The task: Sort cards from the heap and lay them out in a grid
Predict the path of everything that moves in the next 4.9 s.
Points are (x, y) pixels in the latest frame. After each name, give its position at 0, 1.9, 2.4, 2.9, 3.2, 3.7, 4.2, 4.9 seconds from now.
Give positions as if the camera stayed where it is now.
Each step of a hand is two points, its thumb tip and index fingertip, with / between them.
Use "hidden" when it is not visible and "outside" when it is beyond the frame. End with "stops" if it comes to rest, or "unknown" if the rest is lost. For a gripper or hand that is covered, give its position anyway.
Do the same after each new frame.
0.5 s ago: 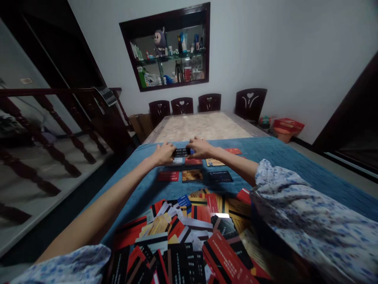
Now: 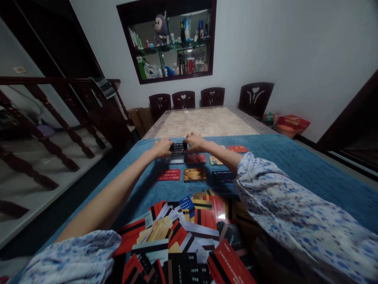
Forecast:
left hand: (169, 152)/(173, 148) (168, 152)/(173, 148) (174, 148)/(176, 149) (194, 156)/(197, 158) (208, 165)/(210, 167) (237, 185)/(240, 189) (291, 228)/(282, 220) (289, 229)/(277, 224)
right hand: (186, 152)/(185, 147) (184, 151)/(182, 145) (198, 148)/(196, 149) (216, 157)/(213, 159) (229, 166)/(226, 168) (261, 185)/(260, 186) (300, 219)/(296, 215) (316, 239)/(301, 225)

